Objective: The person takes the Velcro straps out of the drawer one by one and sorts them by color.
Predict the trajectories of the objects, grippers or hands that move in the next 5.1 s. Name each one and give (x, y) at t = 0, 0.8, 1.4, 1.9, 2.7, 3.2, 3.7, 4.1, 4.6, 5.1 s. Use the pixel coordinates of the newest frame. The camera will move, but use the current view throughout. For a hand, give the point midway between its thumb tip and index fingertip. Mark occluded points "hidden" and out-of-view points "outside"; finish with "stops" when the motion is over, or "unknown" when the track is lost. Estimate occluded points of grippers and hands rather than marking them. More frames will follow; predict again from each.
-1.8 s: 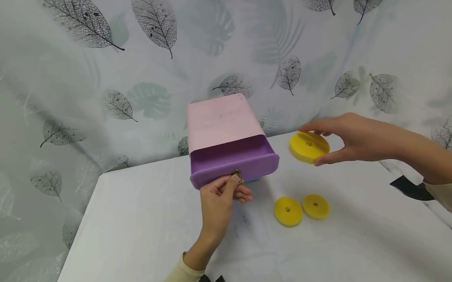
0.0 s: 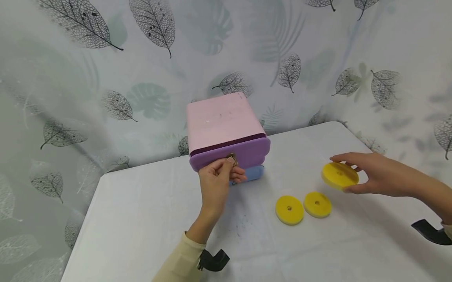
yellow Velcro strap roll: (340, 175) (350, 188) (346, 195) (346, 194) (344, 194) (340, 201) stops
left hand: (238, 161) (235, 154) (235, 155) (232, 167) (237, 170) (240, 167) (239, 173) (239, 173) (240, 173) (242, 176)
right hand: (339, 177) (347, 189) (344, 198) (343, 201) (342, 193) (323, 167) (295, 162) (261, 167) (251, 163) (249, 163)

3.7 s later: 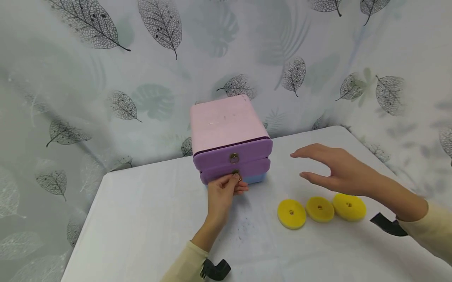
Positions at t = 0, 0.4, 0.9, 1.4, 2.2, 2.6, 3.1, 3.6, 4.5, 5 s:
purple drawer with ring pull: (235, 171) (235, 171) (234, 172) (236, 173) (236, 179) (235, 179) (236, 184) (239, 189) stops
left hand: (242, 177) (242, 177) (243, 177) (245, 180) (246, 190) (246, 192) (247, 197) (251, 205) stops
right hand: (299, 168) (265, 172) (254, 168) (253, 167) (246, 169) (245, 169) (243, 172) (235, 179) (228, 189) (227, 188)

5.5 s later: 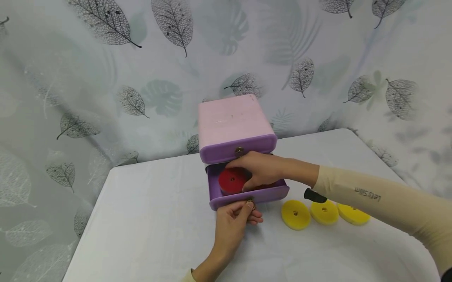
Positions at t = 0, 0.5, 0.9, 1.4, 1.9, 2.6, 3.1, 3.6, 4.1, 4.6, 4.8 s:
red Velcro strap roll: (232, 181) (234, 179) (234, 177) (239, 172) (254, 172) (269, 173) (280, 175) (289, 176) (295, 189) (307, 203) (308, 207)
right hand: (236, 182) (237, 180) (237, 178) (241, 174) (256, 174) (271, 175) (280, 175) (292, 178) (298, 190) (310, 204) (310, 208)

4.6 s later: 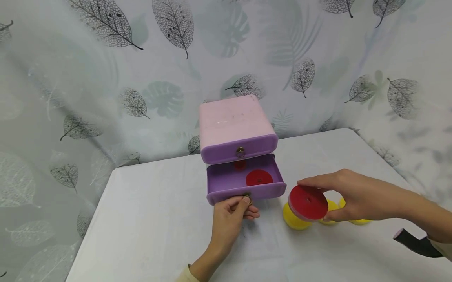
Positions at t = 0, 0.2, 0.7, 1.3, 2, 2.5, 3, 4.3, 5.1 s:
red Velcro strap roll: (308, 203) (309, 207) (313, 222) (312, 237) (310, 246) (310, 248) stops
right hand: (311, 204) (311, 209) (315, 225) (314, 237) (310, 244) (310, 246) (314, 249) (285, 184) (262, 176)

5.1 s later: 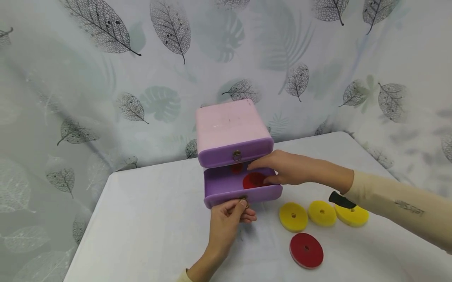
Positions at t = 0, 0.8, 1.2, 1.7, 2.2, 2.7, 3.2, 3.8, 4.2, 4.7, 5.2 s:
red Velcro strap roll: (256, 182) (256, 182) (256, 182) (254, 181) (254, 180) (255, 180) (257, 180) (259, 177) (267, 173) (294, 184) (312, 196)
right hand: (259, 178) (256, 185) (255, 186) (253, 185) (254, 183) (255, 183) (257, 182) (260, 180) (268, 177) (293, 187) (312, 200)

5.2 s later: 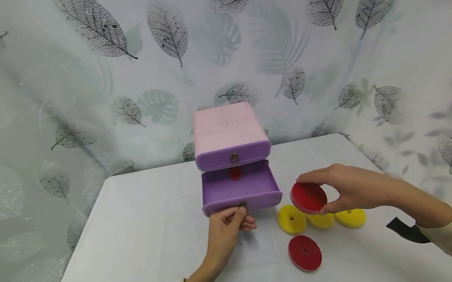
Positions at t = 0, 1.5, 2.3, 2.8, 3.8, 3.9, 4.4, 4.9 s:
red Velcro strap roll: (309, 197) (330, 234) (331, 238) (335, 247) stops
right hand: (309, 201) (332, 239) (331, 242) (335, 250) (331, 243) (324, 231) (288, 184) (260, 177)

